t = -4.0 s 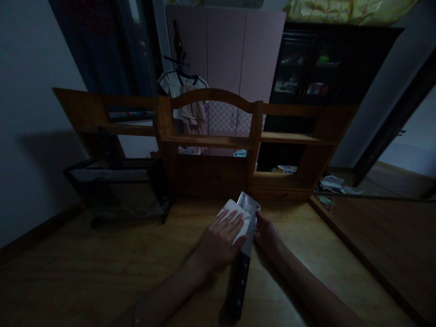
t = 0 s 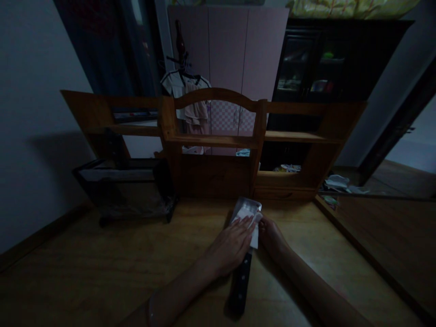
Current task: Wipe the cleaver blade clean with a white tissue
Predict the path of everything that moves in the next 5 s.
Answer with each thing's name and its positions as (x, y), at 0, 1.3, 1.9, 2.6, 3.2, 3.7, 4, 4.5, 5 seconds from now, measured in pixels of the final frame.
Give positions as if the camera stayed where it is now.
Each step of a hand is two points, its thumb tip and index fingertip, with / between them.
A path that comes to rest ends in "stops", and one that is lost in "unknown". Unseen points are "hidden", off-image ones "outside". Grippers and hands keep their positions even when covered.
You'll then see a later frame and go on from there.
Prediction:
white tissue: (247, 226) (245, 223) (237, 217) (240, 220) (240, 219) (234, 215) (238, 214) (244, 221) (235, 214)
left hand: (252, 240)/(260, 225) (242, 233)/(253, 218) (241, 227)/(248, 217) (246, 232)/(251, 218) (248, 234)/(252, 218) (242, 227)/(245, 214) (241, 225)/(247, 211) (249, 234)/(255, 217) (241, 226)/(245, 213)

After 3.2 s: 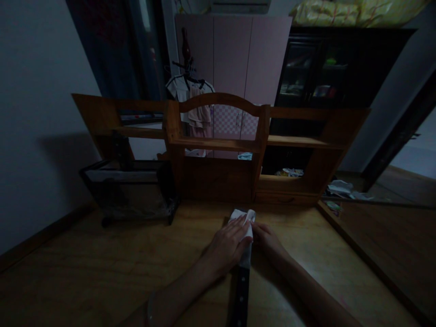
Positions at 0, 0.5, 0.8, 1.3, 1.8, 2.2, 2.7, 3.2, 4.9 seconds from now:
steel cleaver with black handle: (245, 255) (244, 256) (243, 256) (245, 257) (243, 258) (243, 258) (242, 258) (242, 260) (238, 265)
white tissue: (242, 223) (236, 219) (240, 218) (245, 225) (236, 218) (241, 221) (233, 218) (238, 220) hidden
left hand: (250, 239)/(253, 223) (244, 231)/(247, 218) (243, 229)/(249, 216) (251, 239)/(257, 222) (243, 230)/(247, 217) (247, 235)/(252, 221) (241, 228)/(243, 216) (244, 230)/(248, 218) unknown
right hand: (250, 223)/(246, 226) (250, 223)/(245, 230) (250, 222)/(244, 228) (250, 224)/(245, 224) (249, 224)/(245, 230) (250, 223)/(244, 228) (248, 223)/(245, 232) (247, 225)/(242, 232) (242, 237)/(241, 236)

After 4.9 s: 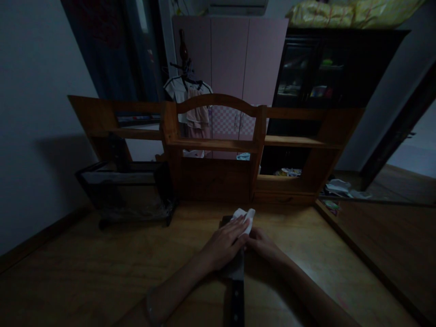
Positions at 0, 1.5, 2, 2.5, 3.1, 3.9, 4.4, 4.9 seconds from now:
steel cleaver with black handle: (236, 265) (246, 247) (247, 247) (249, 245) stops
white tissue: hidden (236, 222) (251, 237) (239, 220) (243, 227) (244, 229) (254, 245) (243, 223)
right hand: (240, 237)/(239, 236) (260, 216)/(257, 218) (262, 215)/(255, 219) (264, 213)/(255, 215) unknown

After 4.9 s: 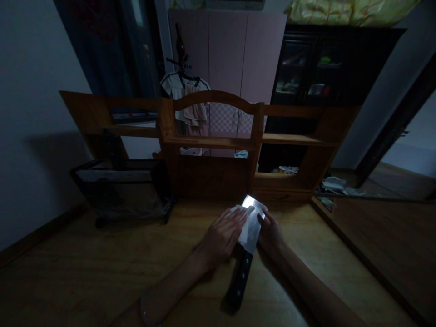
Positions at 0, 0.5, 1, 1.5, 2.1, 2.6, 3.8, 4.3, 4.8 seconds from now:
white tissue: (240, 220) (235, 217) (249, 230) (238, 221) (238, 219) (236, 219) (250, 240) (236, 216) (242, 224)
left hand: (240, 233)/(252, 219) (240, 231)/(249, 221) (250, 245)/(263, 231) (244, 236)/(254, 225) (244, 232)/(249, 215) (243, 232)/(249, 216) (251, 251)/(265, 240) (233, 225)/(242, 213) (239, 235)/(253, 226)

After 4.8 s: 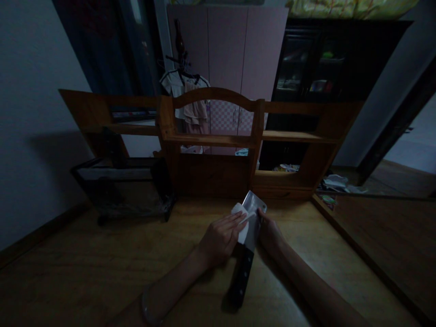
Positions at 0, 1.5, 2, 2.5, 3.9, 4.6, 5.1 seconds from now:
steel cleaver with black handle: (249, 239) hidden (249, 237) (257, 226) (260, 218) (259, 218) (260, 213)
white tissue: (242, 222) (243, 227) (250, 251) (253, 239) (252, 234) (252, 236) (255, 232)
left hand: (239, 232)/(253, 223) (242, 236)/(256, 227) (250, 248)/(266, 257) (251, 254)/(264, 247) (252, 258)/(262, 239) (252, 254)/(261, 242) (255, 259)/(264, 239)

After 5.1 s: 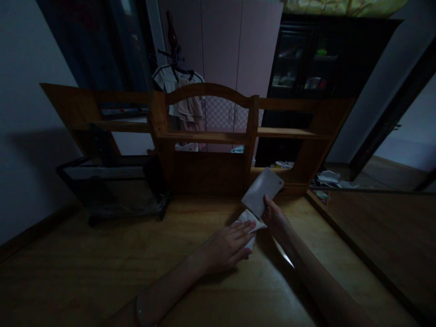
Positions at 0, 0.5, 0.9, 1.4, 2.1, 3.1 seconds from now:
steel cleaver with black handle: (255, 209) (255, 209) (255, 209) (255, 209) (256, 210) (246, 216)
white tissue: (250, 228) (249, 228) (247, 232) (241, 253) (240, 241) (247, 226)
left hand: (250, 254)/(259, 235) (247, 247)/(257, 235) (247, 245)/(258, 233) (241, 240)/(244, 256) (244, 241)/(249, 249) (246, 241)/(259, 235)
right hand: (265, 197)/(259, 197) (264, 197)/(258, 199) (263, 198)/(258, 199) (263, 198)/(259, 197) (263, 199)/(259, 198) (254, 205)/(247, 210)

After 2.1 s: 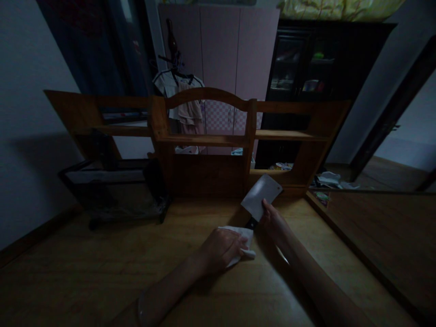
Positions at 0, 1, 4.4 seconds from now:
steel cleaver with black handle: (255, 213) (246, 218) hidden
white tissue: (239, 243) (246, 228) (244, 223)
left hand: (243, 244)/(249, 251) (245, 244)/(259, 237) (236, 225)/(251, 224)
right hand: (262, 201)/(258, 200) (254, 207)/(246, 212) unknown

